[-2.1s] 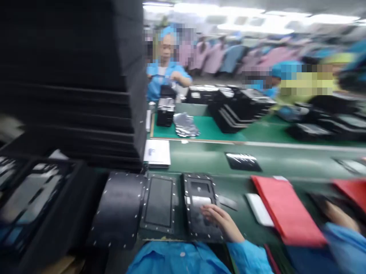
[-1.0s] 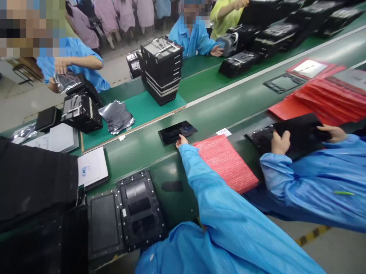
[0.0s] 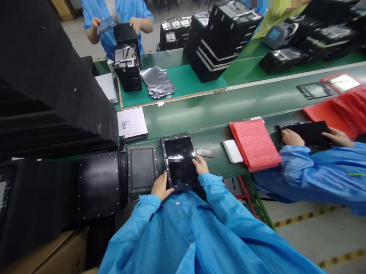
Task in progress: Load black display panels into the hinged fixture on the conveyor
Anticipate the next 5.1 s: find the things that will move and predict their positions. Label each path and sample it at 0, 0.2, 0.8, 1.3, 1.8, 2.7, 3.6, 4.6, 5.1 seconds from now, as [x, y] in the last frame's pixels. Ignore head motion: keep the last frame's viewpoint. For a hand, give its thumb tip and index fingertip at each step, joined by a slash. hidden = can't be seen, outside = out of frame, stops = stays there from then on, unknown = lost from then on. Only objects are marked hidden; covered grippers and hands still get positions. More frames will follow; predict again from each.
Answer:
black display panel: [190, 155] [181, 160] [180, 162] [179, 162] [178, 163] [182, 156] [182, 156] hidden hidden
black fixture base: [180, 162] [180, 162] [180, 162] [180, 162] [180, 162] [180, 162] [180, 162] [182, 165] [182, 153]
black fixture lid: [142, 168] [142, 168] [142, 168] [142, 168] [142, 168] [149, 167] [180, 170] [181, 161] [180, 149]
black fixture lid: [98, 185] [98, 185] [98, 185] [98, 185] [98, 185] [98, 185] [98, 185] [98, 185] [105, 180]
left hand: [172, 189]/[166, 171] [173, 189]/[166, 171] [172, 169]/[162, 159] [165, 143]/[158, 139] [186, 193]/[189, 189] [148, 182]/[142, 174] [195, 187]/[192, 183] [175, 186]/[174, 185] [87, 186]/[70, 193]

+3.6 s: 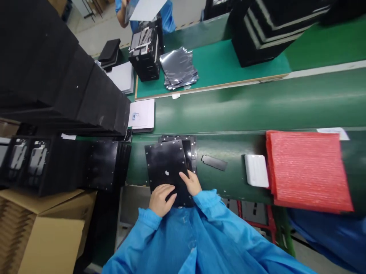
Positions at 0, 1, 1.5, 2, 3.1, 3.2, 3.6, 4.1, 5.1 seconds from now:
black fixture base: [190, 160] [179, 167] [183, 154] [183, 154] hidden hidden hidden hidden hidden
black fixture lid: [168, 172] [178, 163] [181, 150] [181, 150] hidden hidden hidden hidden hidden
black fixture lid: [102, 164] [102, 164] [108, 161] [146, 171] [181, 159] [179, 158] [179, 158] [155, 160] [155, 163]
black fixture base: hidden hidden hidden [147, 174] [179, 162] [179, 162] [178, 160] stops
left hand: [175, 194]/[176, 188] [165, 184]/[165, 183] [94, 163]/[85, 165] [131, 165]/[134, 162] [170, 159]/[163, 151] [189, 165]/[180, 151] [198, 172]/[187, 155] [162, 173]/[156, 152] [148, 166]/[147, 155]
right hand: [178, 171]/[175, 170] [188, 136]/[190, 136] [139, 162]/[141, 157] [157, 164]/[159, 159] [195, 160]/[199, 150] [204, 162]/[208, 152] [204, 162]/[201, 155] [195, 161]/[194, 151] unknown

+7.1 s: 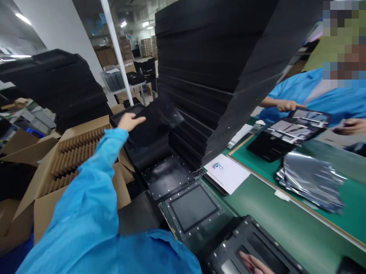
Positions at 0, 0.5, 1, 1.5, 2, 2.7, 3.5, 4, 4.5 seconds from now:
black display panel: hidden hidden hidden hidden outside [254, 265] outside outside [255, 267]
black foam tray: [153, 122] [141, 122] [141, 124] [158, 133] stops
left hand: [145, 119]/[135, 124] [149, 143]/[146, 138] [140, 144]/[137, 141] [178, 234]/[183, 225] [203, 266]/[204, 258] [207, 259]/[213, 240] [256, 220]/[251, 212] outside [193, 222]/[191, 203]

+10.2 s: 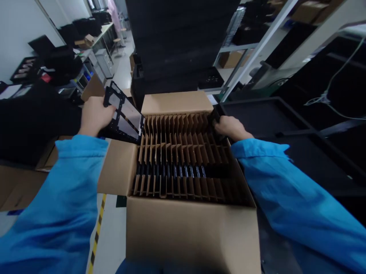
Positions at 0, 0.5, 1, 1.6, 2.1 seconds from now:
black foam tray: [300, 145] [300, 145] [300, 145] [307, 150] outside
black frame with silver plate: [122, 114] [121, 109] [140, 123] hidden hidden
left hand: [114, 107]/[110, 108] [111, 100]/[101, 103] [143, 125]/[135, 125] [238, 160]/[252, 149] [306, 78]/[306, 84]
right hand: [214, 123]/[219, 125] [247, 134]/[243, 132] unknown

